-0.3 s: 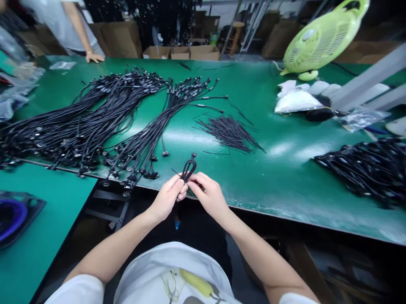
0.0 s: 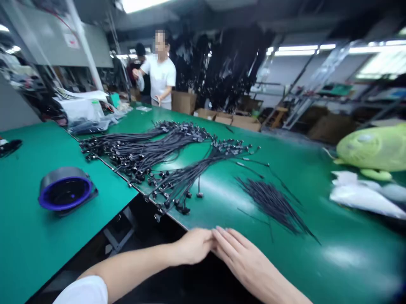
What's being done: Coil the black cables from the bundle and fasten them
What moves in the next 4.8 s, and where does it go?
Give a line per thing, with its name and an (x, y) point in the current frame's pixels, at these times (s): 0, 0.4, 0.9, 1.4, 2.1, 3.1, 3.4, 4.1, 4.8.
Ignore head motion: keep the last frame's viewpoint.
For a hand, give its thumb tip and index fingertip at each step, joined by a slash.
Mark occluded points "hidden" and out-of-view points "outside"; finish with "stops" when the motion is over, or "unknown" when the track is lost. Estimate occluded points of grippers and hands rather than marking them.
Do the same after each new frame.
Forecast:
black cable: (212, 238) (196, 259) (215, 217) (214, 231) (209, 207) outside hidden hidden hidden
black twist tie: (216, 220) (216, 219) (216, 218) (215, 230) hidden hidden hidden hidden hidden
left hand: (217, 240)/(221, 249) (217, 255)/(211, 258) (216, 216)/(224, 222) (205, 206)/(219, 232) (215, 210)/(216, 217) unknown
right hand: (228, 253)/(214, 243) (221, 256)/(218, 253) (218, 221)/(217, 226) (224, 231)/(219, 235) (241, 236)/(229, 234) outside outside (210, 201)/(202, 201) (205, 160)/(204, 162)

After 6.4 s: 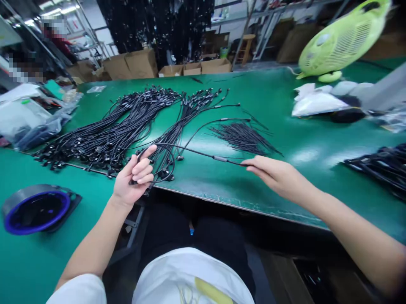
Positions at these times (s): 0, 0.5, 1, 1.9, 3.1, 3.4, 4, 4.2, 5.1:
black cable: (187, 149) (190, 187) (182, 156) (198, 177) (195, 203) (200, 205) (205, 200) (211, 201) (212, 220)
left hand: (144, 155)/(156, 151) (182, 172)/(189, 169) (157, 160)/(165, 156) (186, 173)/(190, 190) (202, 216)/(206, 214) (206, 222)/(209, 220) (212, 205)/(211, 213) (211, 197)/(214, 210) (215, 220)/(205, 228)
right hand: (248, 169)/(240, 167) (206, 214)/(208, 218) (234, 191)/(235, 194) (206, 171)/(202, 177) (191, 184)/(189, 186) (191, 186)/(187, 191) (204, 178)/(201, 186) (208, 170)/(206, 174) (219, 221)/(221, 225)

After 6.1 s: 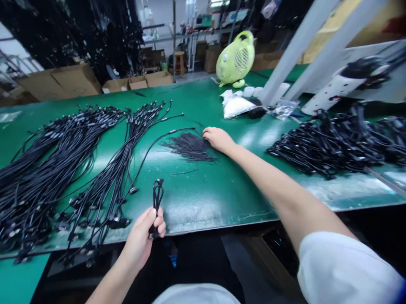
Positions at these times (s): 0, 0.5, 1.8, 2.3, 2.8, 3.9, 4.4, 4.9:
black cable: (156, 208) (153, 216) (157, 254) (152, 217) (151, 216) (185, 220) (287, 141) hidden
left hand: (160, 206)/(162, 216) (155, 218)/(158, 228) (166, 241)/(162, 248) (151, 226)/(163, 217) (132, 218)/(161, 226) (181, 223)/(188, 233) (124, 222)/(120, 203) (100, 216)/(110, 205)
right hand: (207, 137)/(203, 139) (212, 141)/(209, 142) (170, 247)/(173, 241) (157, 230)/(162, 228) unknown

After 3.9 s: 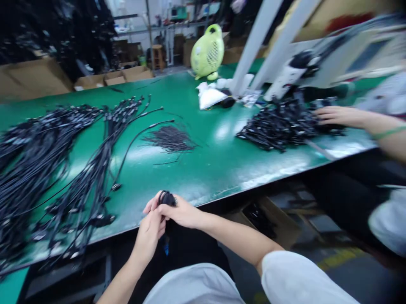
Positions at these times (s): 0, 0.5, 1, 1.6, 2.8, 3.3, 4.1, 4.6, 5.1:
black cable: (166, 203) (249, 124) hidden hidden hidden hidden hidden hidden hidden
black cable: (134, 139) (134, 139) (134, 139) (125, 153) (138, 188) (140, 219) (148, 218) (148, 214) (154, 231)
left hand: (162, 207)/(171, 215) (109, 215)/(103, 199) (83, 213)/(92, 202) (56, 243)/(68, 248) (86, 244)/(101, 254) (75, 274)/(102, 262) (111, 244)/(124, 248) (112, 227)/(123, 251) (126, 242)/(137, 264)
right hand: (156, 206)/(152, 209) (248, 126)/(252, 121) (230, 141)/(223, 133) (115, 146)/(122, 150) (174, 206)/(184, 211) (152, 204)/(153, 198) (125, 234)/(126, 214) (134, 208)/(142, 218) (120, 241)/(118, 244)

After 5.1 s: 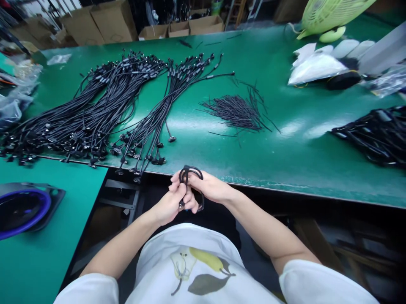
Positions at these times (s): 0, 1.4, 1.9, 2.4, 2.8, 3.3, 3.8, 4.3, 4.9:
black cable: (191, 187) (201, 181) (197, 192) (203, 207) (209, 185) (200, 164) (196, 159) (197, 173) (198, 173)
black twist tie: hidden hidden hidden hidden hidden (270, 119) (192, 164) hidden hidden
left hand: (185, 179)/(186, 200) (200, 186)/(210, 192) (198, 187)/(194, 200) (209, 206)/(200, 218) (202, 188)/(201, 199) (203, 165)/(203, 175) (197, 162)/(198, 152) (197, 173)/(201, 168) (196, 176)/(197, 165)
right hand: (186, 176)/(175, 179) (192, 170)/(197, 165) (198, 197)/(198, 185) (214, 206)/(207, 198) (221, 171)/(217, 169) (277, 115)/(274, 115) (198, 163)/(194, 167) (198, 182)/(196, 179) (205, 180)/(205, 180)

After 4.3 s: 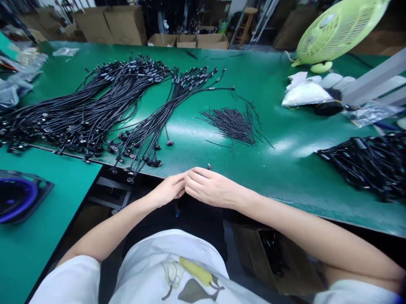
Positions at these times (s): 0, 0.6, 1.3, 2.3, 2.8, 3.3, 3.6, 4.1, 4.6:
black cable: (190, 179) (192, 179) (181, 155) (187, 172) (197, 175) (202, 179) (207, 176) (207, 167) (211, 166)
black twist tie: hidden hidden (180, 160) (186, 172) (196, 177) (201, 180) (206, 178) (205, 170) hidden
left hand: (190, 179)/(195, 175) (189, 182)/(191, 171) (174, 154)/(190, 153) (184, 172)/(188, 167) (191, 173)/(193, 186) (198, 176)/(205, 190) (205, 176)/(208, 187) (204, 168)/(200, 181) (213, 170)/(213, 174)
right hand: (191, 188)/(190, 185) (198, 186)/(197, 187) (181, 163)/(182, 172) (190, 170)/(192, 180) (201, 167)/(199, 161) (217, 156)/(202, 160) (226, 155)/(212, 151) (213, 160)/(209, 152) (210, 165)/(204, 161)

